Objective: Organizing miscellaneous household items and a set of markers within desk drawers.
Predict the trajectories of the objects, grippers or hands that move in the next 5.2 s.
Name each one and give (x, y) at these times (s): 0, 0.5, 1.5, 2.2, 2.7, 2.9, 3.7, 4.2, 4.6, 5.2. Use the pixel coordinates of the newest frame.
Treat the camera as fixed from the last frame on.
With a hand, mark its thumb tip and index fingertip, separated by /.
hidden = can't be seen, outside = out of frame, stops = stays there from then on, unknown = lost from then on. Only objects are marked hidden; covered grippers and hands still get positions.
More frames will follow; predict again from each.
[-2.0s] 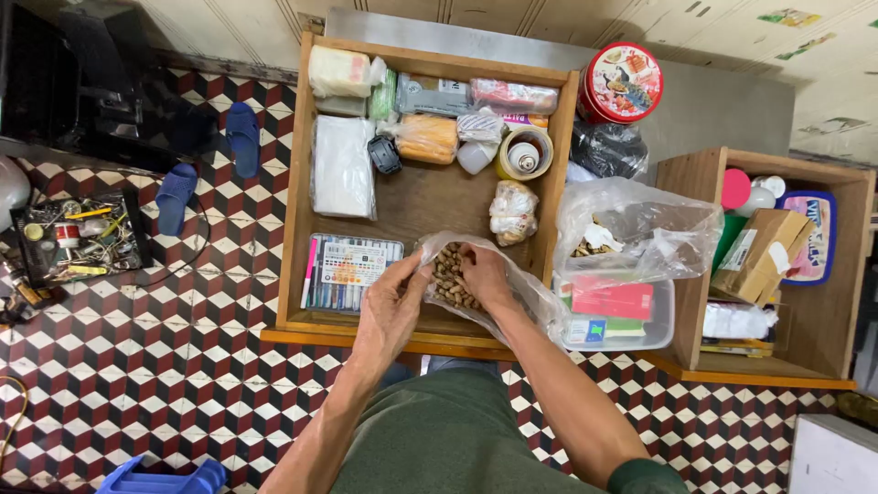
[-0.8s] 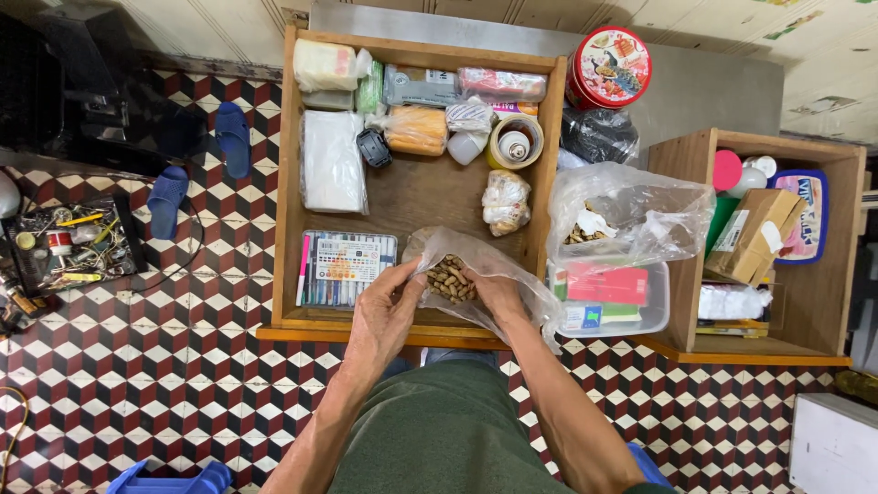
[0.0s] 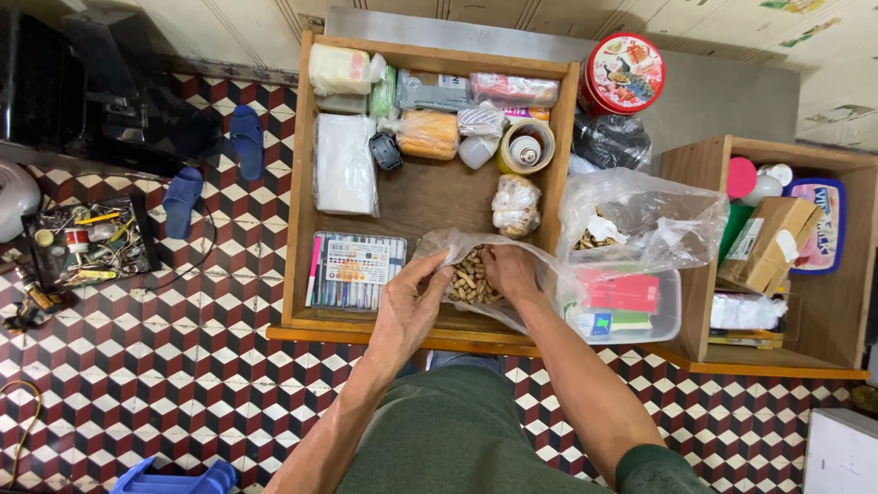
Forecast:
clear plastic bag of peanuts: (483, 280) (506, 282) (491, 279) (487, 280) (506, 282) (501, 284) (502, 264) (504, 260) (516, 261) (499, 271)
left hand: (447, 273)/(448, 253) (465, 275)/(464, 254) (468, 271)/(469, 251) (459, 273)/(462, 250) (516, 300)/(520, 288) (498, 274)/(499, 266) (481, 248)/(480, 250) (501, 250)/(504, 240) (535, 289)/(530, 272) (501, 286)/(497, 276)
right hand: (484, 253)/(488, 249) (603, 250)/(597, 253) (500, 266)/(514, 251) (509, 264)/(506, 262) (600, 297)/(592, 284) (655, 275)/(643, 263) (557, 293)/(556, 259) (555, 289)/(554, 263) (550, 274)/(532, 267) (538, 266)/(531, 263)

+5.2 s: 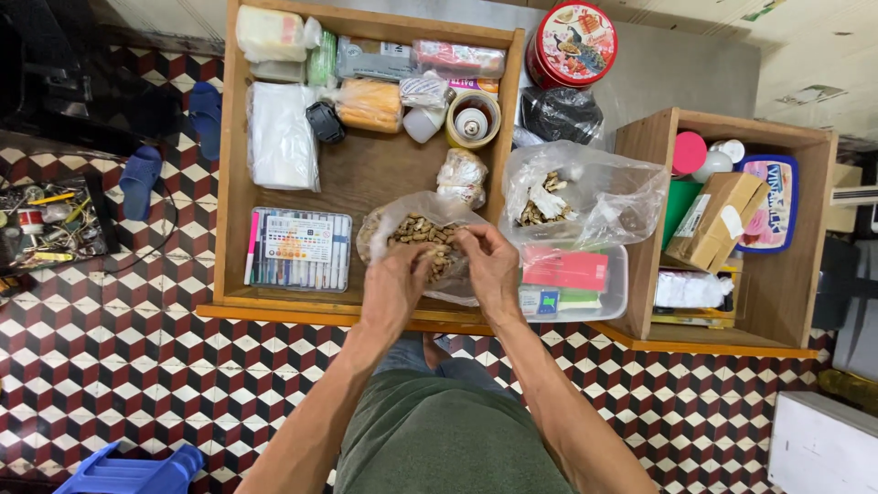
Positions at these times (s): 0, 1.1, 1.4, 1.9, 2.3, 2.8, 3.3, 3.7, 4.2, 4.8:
clear plastic bag of peanuts: (423, 242) (434, 238) (437, 243) (437, 238) (441, 245) (444, 272) (415, 249) (400, 233) (405, 234) (409, 248)
peanut in shell: hidden (474, 276) (482, 272) (511, 274) (528, 284) (589, 242) hidden hidden hidden hidden
left hand: (426, 257)/(424, 247) (443, 245)/(439, 245) (443, 238)/(450, 238) (445, 254)/(448, 247) (462, 259)/(464, 250) (513, 345)/(492, 293) (415, 253)/(409, 256) (410, 257)/(408, 258) (413, 253)/(415, 262) (457, 287)/(459, 276)
right hand: (461, 234)/(457, 232) (478, 266)/(468, 261) (490, 247)/(479, 259) (520, 245)/(509, 261) (536, 257)/(518, 270) (618, 214)/(594, 210) (476, 309)/(462, 296) (454, 292)/(454, 291) (456, 290)/(453, 283) (538, 247)/(543, 245)

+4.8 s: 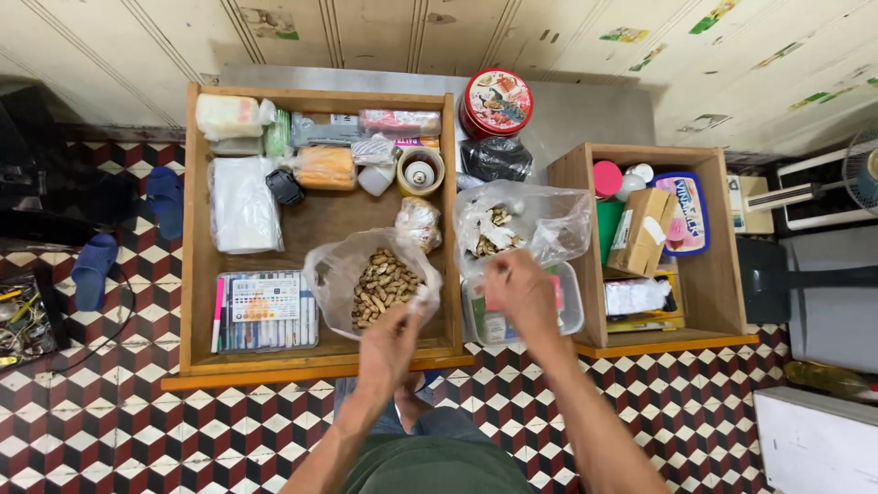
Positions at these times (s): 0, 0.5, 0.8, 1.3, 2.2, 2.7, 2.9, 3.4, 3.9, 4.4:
clear plastic bag of peanuts: (375, 283) (366, 301) (383, 296) (388, 290) (385, 294) (380, 282) (386, 293) (387, 292) (390, 299) (390, 301)
left hand: (423, 313)/(424, 304) (323, 299)/(271, 248) (302, 261)/(304, 267) (299, 244)/(311, 236) (297, 239)/(309, 231) (303, 237)/(317, 235) (305, 244)/(320, 240) (318, 271)/(327, 261) (320, 270)/(330, 264) (335, 271)/(348, 265)
right hand: (492, 269)/(496, 268) (412, 310)/(409, 293) (387, 326)/(393, 323) (388, 273)/(387, 254) (366, 270)/(379, 259) (382, 268)/(376, 268) (467, 248)/(466, 245) (382, 297)/(380, 296) (402, 292)/(397, 271) (389, 281)/(390, 273)

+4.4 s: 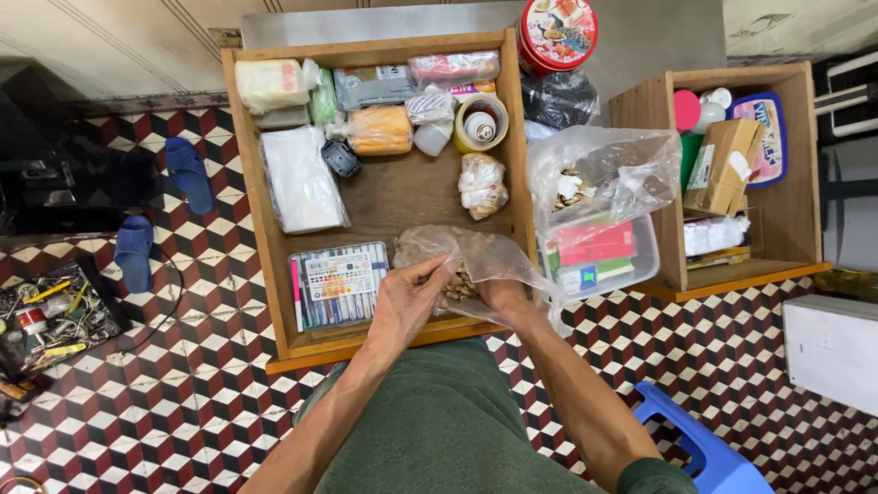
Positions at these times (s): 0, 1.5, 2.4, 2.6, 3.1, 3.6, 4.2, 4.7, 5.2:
clear plastic bag of peanuts: (469, 273) (449, 269) stops
cracked peanut shell: hidden (485, 315) (523, 303) (534, 302) (627, 262) hidden hidden hidden hidden
left hand: (452, 268)/(456, 256) (478, 325)/(476, 306) (503, 297)/(522, 281) (523, 291)/(544, 276) (592, 212)/(579, 198) (482, 348)/(475, 322) (469, 353)/(470, 339) (476, 346)/(473, 331) (465, 326)/(439, 304)
right hand: (474, 256)/(470, 247) (494, 309)/(493, 301) (533, 320)/(533, 295) (562, 306)/(556, 286) (652, 259)/(632, 247) (646, 164)/(628, 167) (498, 289)/(499, 290) (488, 302)/(480, 292) (488, 240)/(487, 234)

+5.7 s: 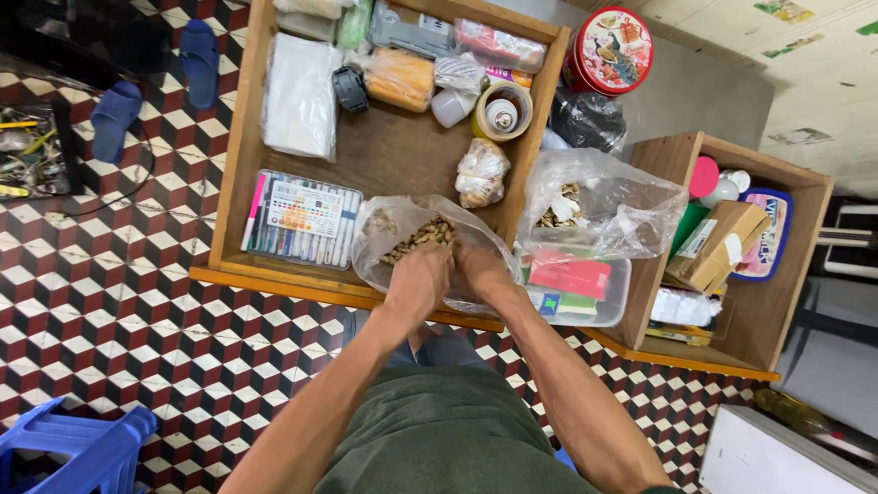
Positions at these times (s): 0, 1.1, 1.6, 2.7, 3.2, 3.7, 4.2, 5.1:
peanut in shell: hidden hidden hidden (471, 234) (454, 241) (438, 247) (435, 234) (436, 250)
left hand: (442, 263)/(446, 262) (414, 275)/(404, 277) (414, 274)/(409, 252) (426, 266)/(427, 255) (430, 267)/(427, 258) (429, 245)/(433, 249) (428, 235)/(423, 238) (418, 237)/(417, 237)
right hand: (455, 268)/(455, 261) (458, 262)/(456, 264) (449, 267)/(443, 261) (485, 232)/(477, 231) (467, 247)/(459, 252) (447, 246)/(442, 252) (434, 238)/(435, 250) (441, 246)/(444, 248)

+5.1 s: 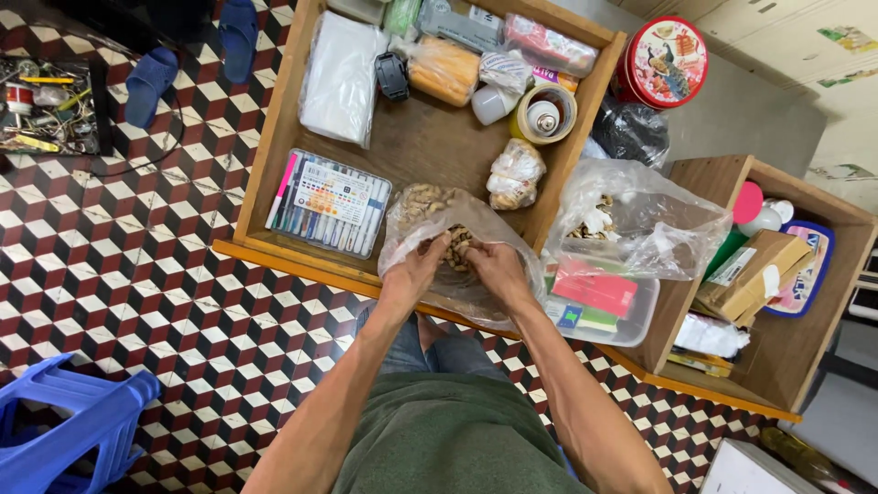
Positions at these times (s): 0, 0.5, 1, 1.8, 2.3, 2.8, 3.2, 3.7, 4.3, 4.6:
clear plastic bag of peanuts: (450, 250) (459, 250) (459, 250) (468, 261) (453, 261) (454, 256) (452, 253) (448, 259) stops
peanut in shell: (462, 254) (463, 265) (483, 286) hidden hidden hidden hidden hidden hidden hidden
left hand: (445, 238)/(443, 238) (450, 270)/(453, 258) (460, 291)/(462, 274) (408, 255)/(390, 254) (396, 259)/(410, 246) (401, 243)/(418, 222) (395, 231)/(407, 209) (397, 249)/(413, 227) stops
right hand: (466, 249)/(468, 252) (470, 264)/(473, 280) (494, 250)/(468, 269) (691, 257)/(650, 230) (482, 296)/(480, 281) (466, 267)/(480, 247) (463, 264)/(476, 250) (470, 269)/(467, 268) (462, 284)/(462, 284) (482, 289)/(480, 287)

